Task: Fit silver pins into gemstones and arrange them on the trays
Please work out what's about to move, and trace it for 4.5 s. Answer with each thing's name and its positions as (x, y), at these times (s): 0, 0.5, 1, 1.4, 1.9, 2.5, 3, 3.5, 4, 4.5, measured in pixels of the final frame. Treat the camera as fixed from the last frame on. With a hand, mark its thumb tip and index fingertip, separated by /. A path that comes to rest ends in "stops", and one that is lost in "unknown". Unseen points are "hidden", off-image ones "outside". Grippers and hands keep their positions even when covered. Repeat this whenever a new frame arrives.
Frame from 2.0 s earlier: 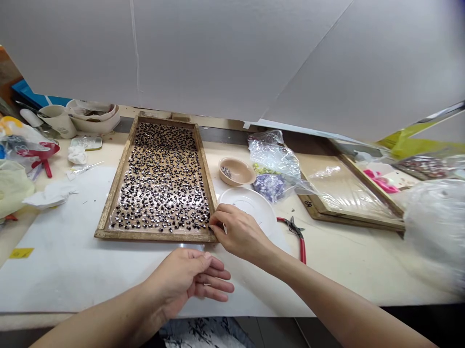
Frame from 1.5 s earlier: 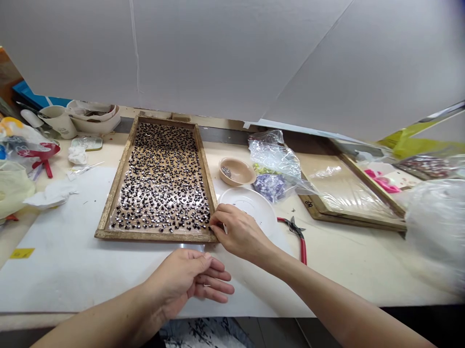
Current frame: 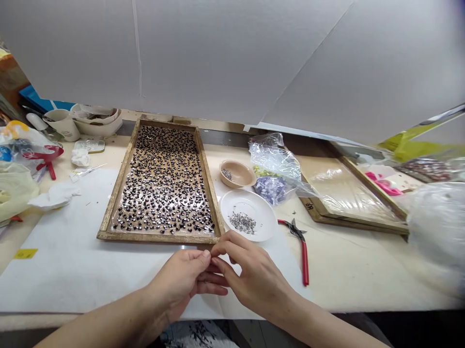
left hand: (221, 251)/(225, 269) (220, 268)/(222, 265) (216, 279)/(222, 270) (217, 280)/(223, 273) (210, 289)/(223, 274) (209, 293)/(224, 279) (211, 294)/(224, 280) (209, 293)/(223, 278) (211, 288)/(222, 275) (214, 278)/(217, 265)
right hand: (220, 254)/(213, 260) (228, 227)/(224, 231) (217, 221)/(219, 229) (216, 219)/(217, 228) (216, 221)/(217, 230) (217, 223)/(216, 230) (215, 222)/(215, 228) (216, 222)/(216, 229) (219, 197)/(217, 202) (205, 160)/(201, 164)

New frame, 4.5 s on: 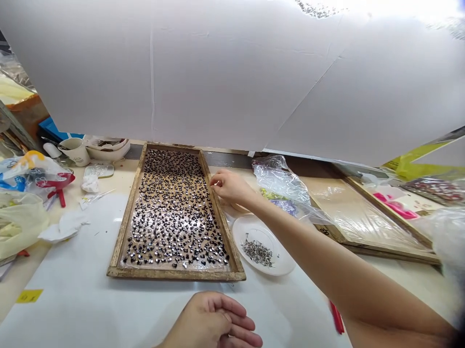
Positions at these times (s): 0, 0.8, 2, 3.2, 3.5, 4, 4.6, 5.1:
handful of silver pins: hidden hidden hidden (224, 315) (229, 315) (250, 291) hidden hidden
left hand: (240, 331)/(240, 312) (238, 334)/(242, 313) (236, 337)/(244, 315) (206, 266)/(233, 280) (215, 268)/(237, 286) (245, 307)/(247, 288) (241, 295)/(237, 295) (246, 299)/(238, 305)
right hand: (214, 186)/(211, 190) (210, 192)/(209, 198) (209, 193)/(209, 198) (223, 287)/(212, 292) (228, 292)/(215, 295) (252, 274)/(246, 279) (247, 267)/(243, 272) (243, 292)/(240, 301)

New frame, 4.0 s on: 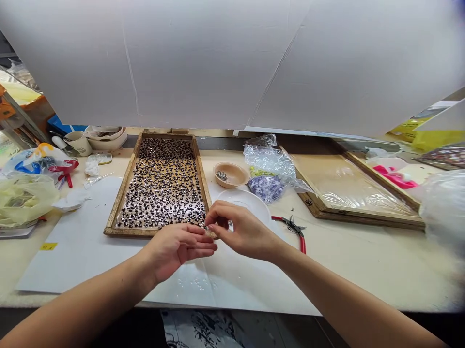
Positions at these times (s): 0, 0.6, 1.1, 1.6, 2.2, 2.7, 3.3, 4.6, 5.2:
left hand: (203, 244)/(208, 232) (204, 239)/(203, 240) (205, 238)/(203, 247) (207, 245)/(202, 251) (205, 256)/(202, 255) (208, 255)/(202, 256) (207, 253)/(202, 251) (202, 268)/(204, 250) (202, 270)/(206, 251)
right hand: (215, 224)/(209, 227) (216, 223)/(212, 227) (207, 238)/(204, 244) (213, 214)/(210, 218) (207, 209)/(209, 214) (207, 209)/(208, 214) (209, 230)/(203, 236) (210, 213)/(212, 219) (208, 214)/(210, 220)

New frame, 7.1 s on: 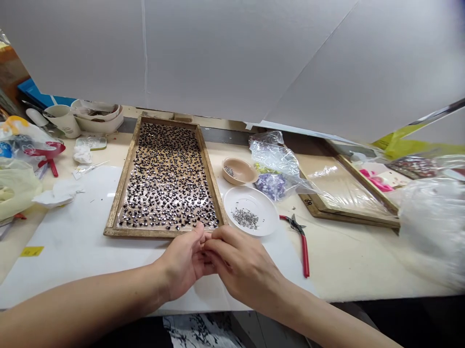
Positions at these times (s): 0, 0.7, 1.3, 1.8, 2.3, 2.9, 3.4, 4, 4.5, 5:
left hand: (204, 223)/(220, 243) (231, 255)/(219, 257) (232, 256)/(220, 259) (223, 255)/(223, 259) (216, 258)/(219, 258) (213, 260)/(218, 260) (214, 262)/(219, 261) (214, 263)/(220, 261) (219, 266)/(222, 261) (209, 220)/(217, 224)
right hand: (215, 249)/(205, 250) (228, 253)/(221, 257) (229, 254)/(225, 259) (235, 238)/(228, 242) (223, 217)/(223, 222) (221, 216)/(220, 221) (221, 217)/(219, 220) (219, 217)/(218, 220) (241, 219)/(237, 223) (268, 246)/(256, 239)

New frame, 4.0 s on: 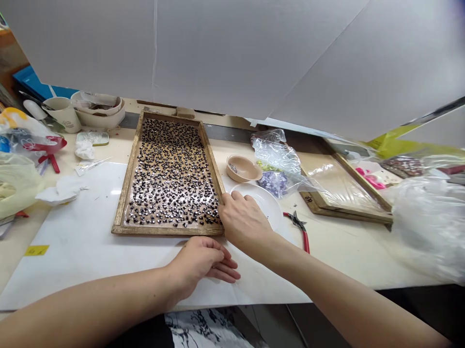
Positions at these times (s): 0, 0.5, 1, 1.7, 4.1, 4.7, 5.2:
white shallow plate: (256, 206) (256, 206) (256, 206) (256, 206) (278, 155) (256, 164) (257, 157)
left hand: (225, 260)/(231, 258) (231, 263)/(234, 258) (221, 217)/(229, 221) (284, 168)/(285, 175) unknown
right hand: (226, 214)/(225, 217) (250, 216)/(245, 220) (277, 242)/(265, 236) (283, 253)/(269, 248) (294, 162)/(298, 165) (258, 175)/(258, 172) (254, 165)/(259, 159)

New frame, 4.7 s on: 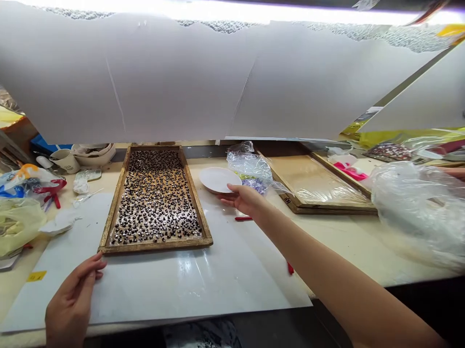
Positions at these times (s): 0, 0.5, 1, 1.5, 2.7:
left hand: (96, 271)/(98, 264) (98, 270)/(101, 263) (98, 271)/(102, 263) (96, 271)/(100, 265) (95, 281)/(101, 272)
right hand: (227, 188)/(227, 186) (225, 180)/(228, 174) (229, 203)/(228, 200) (210, 227)/(205, 235) (219, 232)/(198, 224)

